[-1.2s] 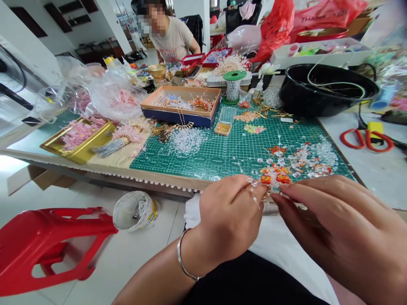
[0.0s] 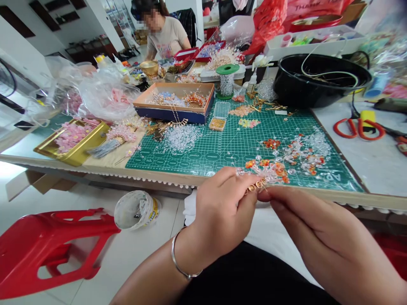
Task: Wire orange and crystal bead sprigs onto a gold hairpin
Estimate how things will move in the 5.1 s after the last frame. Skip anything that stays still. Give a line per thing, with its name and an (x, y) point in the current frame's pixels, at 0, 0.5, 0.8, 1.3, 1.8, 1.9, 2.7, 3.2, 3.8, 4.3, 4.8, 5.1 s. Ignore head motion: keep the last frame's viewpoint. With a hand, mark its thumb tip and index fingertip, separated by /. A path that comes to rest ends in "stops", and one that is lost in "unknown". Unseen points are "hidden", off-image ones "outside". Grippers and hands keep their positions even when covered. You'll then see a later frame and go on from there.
gold hairpin with orange and crystal bead sprigs: (262, 178) (254, 174) (252, 172) (252, 173) (255, 172) (256, 172) (257, 176) (257, 174) (260, 178) (261, 180) (259, 176) (260, 174)
left hand: (252, 184)/(263, 183) (256, 180)/(257, 186) (251, 176)/(252, 189) (256, 180)/(254, 193) (253, 179)/(255, 189) (251, 178)/(253, 189) (254, 182)/(256, 192) (255, 180)/(257, 191) (260, 184)/(261, 192) (256, 184)/(263, 189) (251, 180)/(258, 184) (253, 178)/(259, 183)
right hand: (273, 203)/(257, 200) (278, 212)/(266, 222) (285, 209)/(266, 208) (275, 194)/(259, 191) (272, 193)/(256, 193) (271, 192)/(258, 191) (270, 199)/(261, 198) (281, 203)/(264, 209) (271, 197)/(262, 198) (274, 200)/(259, 200) (266, 190)/(267, 206) (269, 191)/(265, 206)

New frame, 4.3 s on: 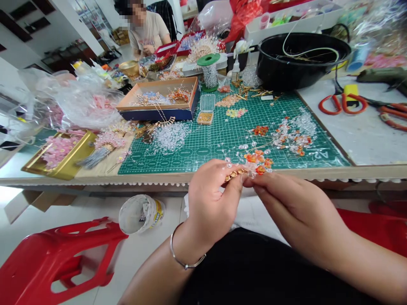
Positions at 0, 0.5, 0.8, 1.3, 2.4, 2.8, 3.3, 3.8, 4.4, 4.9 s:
gold hairpin with orange and crystal bead sprigs: (246, 169) (243, 165) (243, 163) (244, 162) (244, 159) (247, 164) (261, 196) (264, 230) (267, 231) (263, 225)
left hand: (241, 173)/(248, 178) (237, 170)/(244, 173) (238, 168)/(243, 172) (236, 168)/(243, 168) (250, 177)/(250, 157) (259, 185)/(240, 170) (250, 204)/(245, 202) (242, 220)/(235, 200) (252, 218)/(244, 206) (251, 218)/(250, 211)
right hand: (260, 187)/(247, 189) (250, 178)/(253, 193) (252, 179)/(251, 194) (248, 167)/(265, 175) (248, 155)/(250, 157) (253, 167)/(256, 174) (270, 206)/(272, 220) (268, 219)/(275, 234) (276, 225)/(282, 242) (274, 220)/(279, 239)

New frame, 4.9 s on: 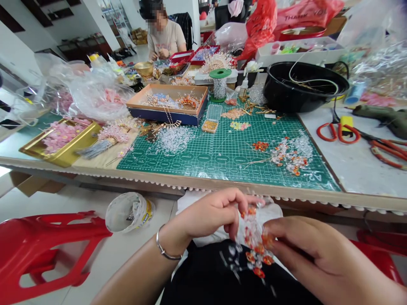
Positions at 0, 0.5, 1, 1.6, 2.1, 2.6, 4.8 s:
gold hairpin with orange and crystal bead sprigs: (254, 237) (256, 231) (256, 236) (256, 230) (261, 214) (252, 207) (275, 55)
red-handled cutting pliers: (386, 149) (386, 149) (386, 149) (386, 149) (386, 149) (386, 149) (368, 112)
left hand: (244, 229)/(244, 222) (242, 234)/(242, 224) (239, 226)/(236, 209) (242, 223)/(243, 203) (274, 258)/(267, 225) (274, 221)/(258, 216) (276, 58)/(268, 69)
right hand: (266, 233)/(268, 252) (267, 230)/(263, 241) (265, 226)/(264, 240) (263, 221)/(268, 235) (271, 211)/(266, 218) (268, 209)/(268, 213) (339, 105)/(328, 116)

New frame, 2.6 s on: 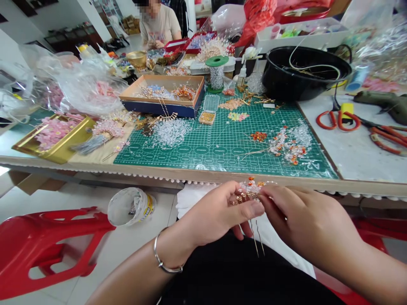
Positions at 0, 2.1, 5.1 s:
gold hairpin with orange and crystal bead sprigs: (249, 197) (274, 36) (276, 170)
red-handled cutting pliers: (385, 137) (368, 97) outside
left hand: (271, 208)/(255, 204) (275, 39)/(266, 52) (275, 172)/(266, 174)
right hand: (265, 198)/(265, 201) (341, 89)/(328, 102) (347, 191)/(345, 186)

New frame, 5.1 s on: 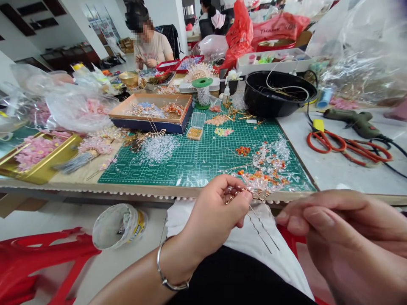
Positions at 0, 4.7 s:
left hand: (250, 193)/(243, 193) (261, 200)/(242, 199)

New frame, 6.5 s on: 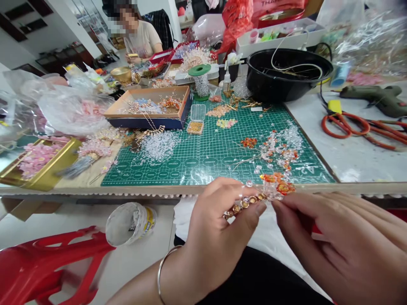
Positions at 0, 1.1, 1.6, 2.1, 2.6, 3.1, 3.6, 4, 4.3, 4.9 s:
gold hairpin with orange and crystal bead sprigs: (262, 194) (259, 200) (268, 212) (314, 277) (309, 258) (274, 219) (275, 222) (277, 226) (274, 224) (266, 219)
left hand: (264, 205)/(267, 200) (256, 211)/(260, 208) (257, 223)/(266, 218) (311, 287)/(306, 279) (307, 275)/(305, 260) (279, 227)/(259, 219) (279, 228)/(256, 223) (280, 232)/(260, 230) (272, 231)/(260, 233) (260, 221)/(247, 226)
right hand: (274, 230)/(274, 223) (278, 225)/(288, 247) (285, 233)/(292, 244) unknown

